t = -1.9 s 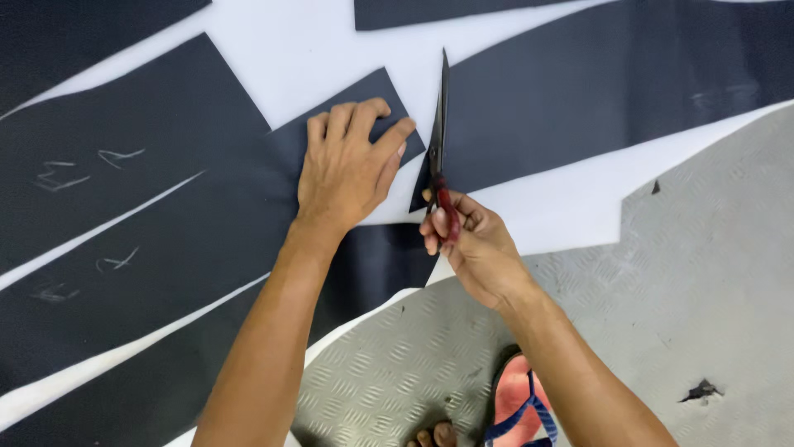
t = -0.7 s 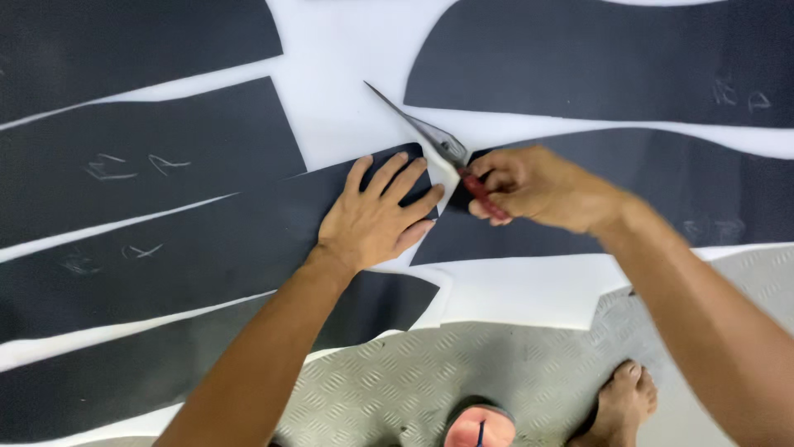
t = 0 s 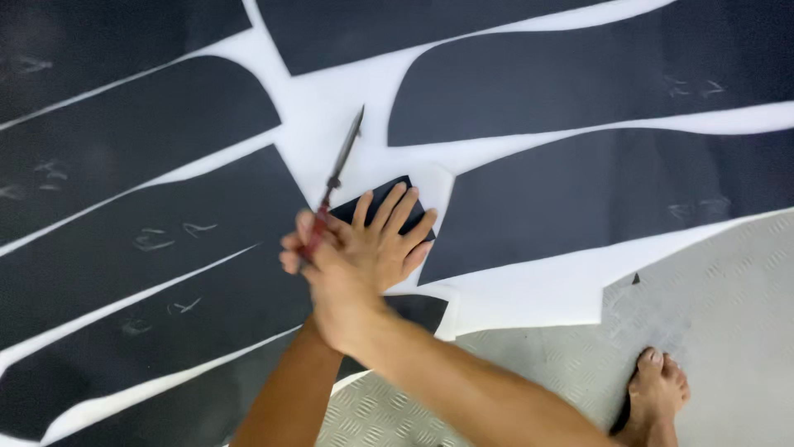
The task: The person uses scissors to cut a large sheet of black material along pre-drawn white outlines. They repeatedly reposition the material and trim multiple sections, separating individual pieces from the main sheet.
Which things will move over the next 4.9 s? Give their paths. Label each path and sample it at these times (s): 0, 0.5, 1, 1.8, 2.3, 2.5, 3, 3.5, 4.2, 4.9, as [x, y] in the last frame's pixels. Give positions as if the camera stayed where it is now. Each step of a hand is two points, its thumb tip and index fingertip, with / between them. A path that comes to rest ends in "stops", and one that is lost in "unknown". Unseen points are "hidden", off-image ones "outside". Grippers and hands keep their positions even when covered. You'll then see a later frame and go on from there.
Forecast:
red-handled scissors: [331, 189] [306, 149] [333, 119] [355, 76] [354, 86] [365, 71] [375, 60] [422, 37] [478, 24] [556, 6]
right hand: [306, 231]/[302, 232] [268, 172]/[265, 165] [296, 135]/[294, 130] [306, 63]/[310, 77] [311, 81]/[319, 86] [320, 54]/[320, 72] [331, 39]/[337, 53] outside/[370, 20] outside/[433, 1] outside

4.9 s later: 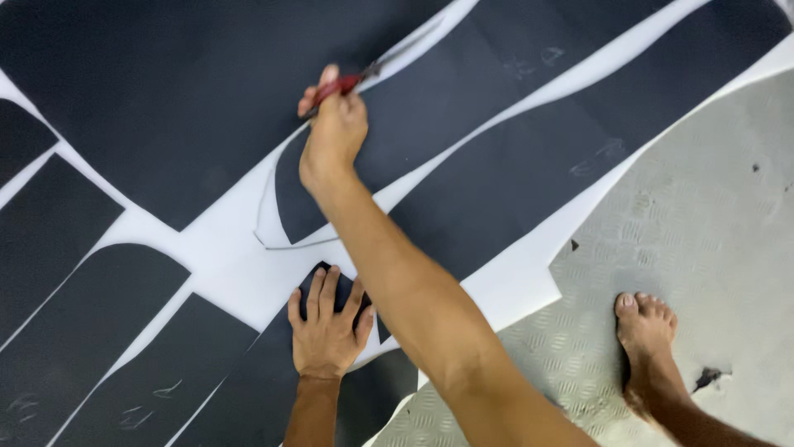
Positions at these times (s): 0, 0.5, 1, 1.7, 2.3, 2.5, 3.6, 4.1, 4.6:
red-handled scissors: [367, 73] [435, 17] [462, 9] outside outside outside hidden outside outside
left hand: [370, 309]/[360, 280] [367, 310]/[358, 282] [368, 311]/[352, 281] [404, 59]/[376, 22] [399, 76]/[371, 44] [398, 77]/[370, 43] [405, 59]/[373, 33] [418, 44]/[401, 28] [694, 97]/[685, 55]
right hand: [333, 52]/[320, 66] [411, 3]/[392, 15] outside/[423, 3] outside outside outside [642, 196]/[627, 196] [781, 142]/[766, 129] outside

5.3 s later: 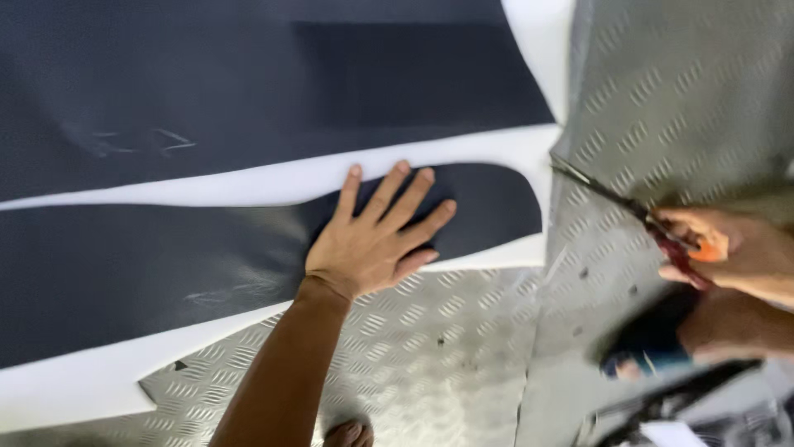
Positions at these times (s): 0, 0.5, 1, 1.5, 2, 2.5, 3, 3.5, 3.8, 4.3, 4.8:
red-handled scissors: [643, 216] [644, 196] [636, 173] [593, 143] [625, 137] [561, 134] [448, 143] [485, 124] [393, 124] [323, 141] [184, 165]
left hand: [436, 258]/[451, 205] [433, 258]/[449, 205] [438, 257]/[452, 202] [448, 256]/[462, 196] [454, 253]/[467, 192] [455, 252]/[468, 192] [460, 245]/[475, 184] [466, 235]/[482, 175] [469, 232]/[484, 174] [467, 232]/[482, 172] [471, 248]/[486, 185]
right hand: [667, 258]/[642, 236] [651, 199]/[632, 235] [678, 223]/[651, 172] [658, 196]/[633, 154] [661, 193]/[625, 163] [616, 178]/[586, 139] [524, 188]/[495, 146] [536, 164]/[496, 115] [480, 147]/[448, 113] [396, 161]/[379, 128] [289, 171]/[281, 139]

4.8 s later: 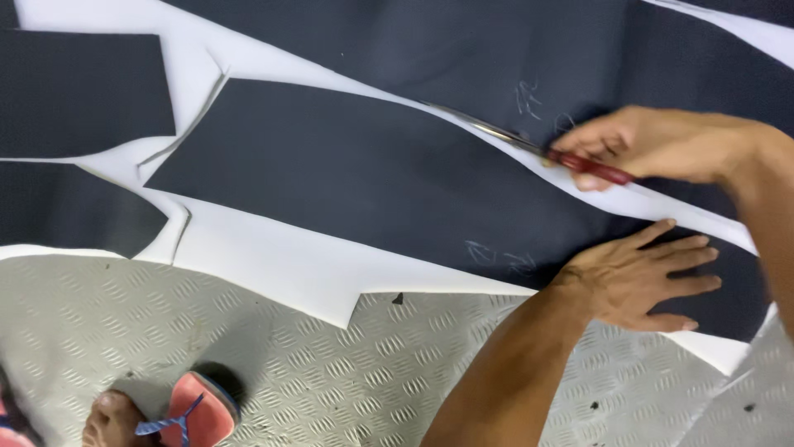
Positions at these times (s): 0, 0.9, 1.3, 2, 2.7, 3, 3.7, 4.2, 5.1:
red-handled scissors: [533, 149] [485, 121] [433, 106] [344, 79] [576, 179] [611, 417] [580, 431] stops
black foam-backed panel with rounded narrow end: [440, 196] [440, 196] [440, 196] [440, 196] [440, 196] [461, 216] [484, 263] [504, 115] [514, 361]
black foam-backed panel marked FR D: [546, 68] [546, 68] [546, 68] [546, 68] [546, 68] [546, 68] [546, 68] [546, 68] [712, 220]
left hand: [686, 328]/[711, 280] [431, 207]/[423, 151] [434, 211]/[428, 158] [436, 210]/[430, 157] [435, 206]/[428, 152] [380, 157]/[366, 84] [426, 243]/[427, 177] [400, 40]/outside [388, 408]/[407, 320]
right hand: [572, 192]/[557, 168] [536, 165]/[531, 132] [486, 150]/[486, 116] [400, 125]/[397, 87] [581, 265]/[596, 211] [571, 423]/[610, 410] [548, 332]/[501, 299] [540, 237]/[528, 217] outside/[651, 403]

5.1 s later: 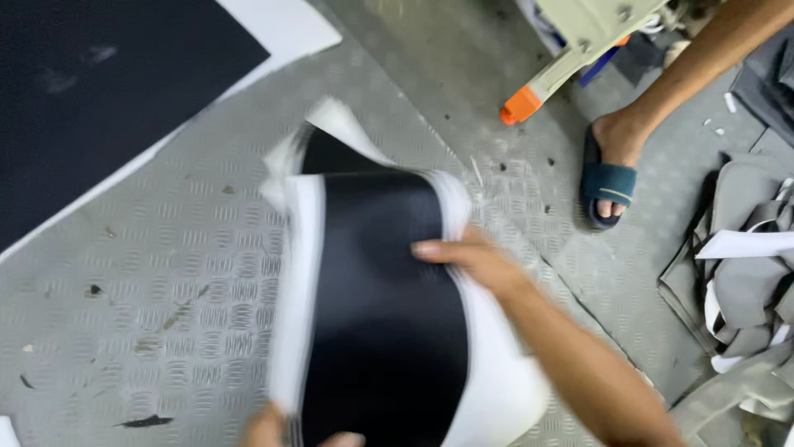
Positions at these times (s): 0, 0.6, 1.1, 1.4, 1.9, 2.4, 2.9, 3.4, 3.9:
red-handled scissors: [469, 282] [469, 282] [469, 282] [469, 271] [428, 253] [233, 332] [229, 309] stops
black foam-backed panel with rounded narrow end: [385, 304] [706, 238] [534, 225] [534, 225] [534, 225] [534, 225] [534, 225] [534, 225] hidden
black foam-backed panel marked FR D: [329, 151] [579, 237] [523, 229] hidden hidden hidden hidden hidden hidden
left hand: [349, 424]/[300, 370] [595, 271]/[568, 209] outside outside outside outside outside outside outside
right hand: [431, 260]/[422, 235] [751, 242]/[749, 203] [513, 205]/[530, 191] [444, 242]/[473, 227] [419, 248]/[419, 232] [182, 367]/[161, 348] outside outside outside

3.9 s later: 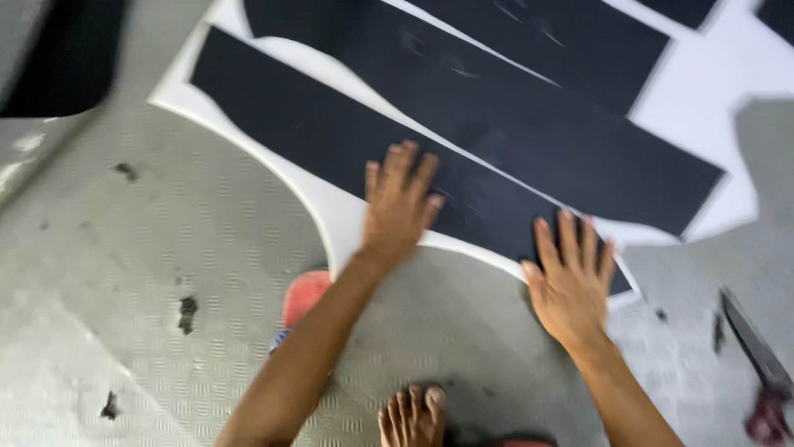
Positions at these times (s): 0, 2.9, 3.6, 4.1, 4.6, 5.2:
red-handled scissors: [763, 366] [763, 366] [763, 366] [752, 342] [740, 355] [749, 376]
left hand: [438, 200]/[428, 155] [272, 35]/[242, 11] outside [259, 12]/outside [445, 178]/[447, 155] [554, 289]/[563, 258]

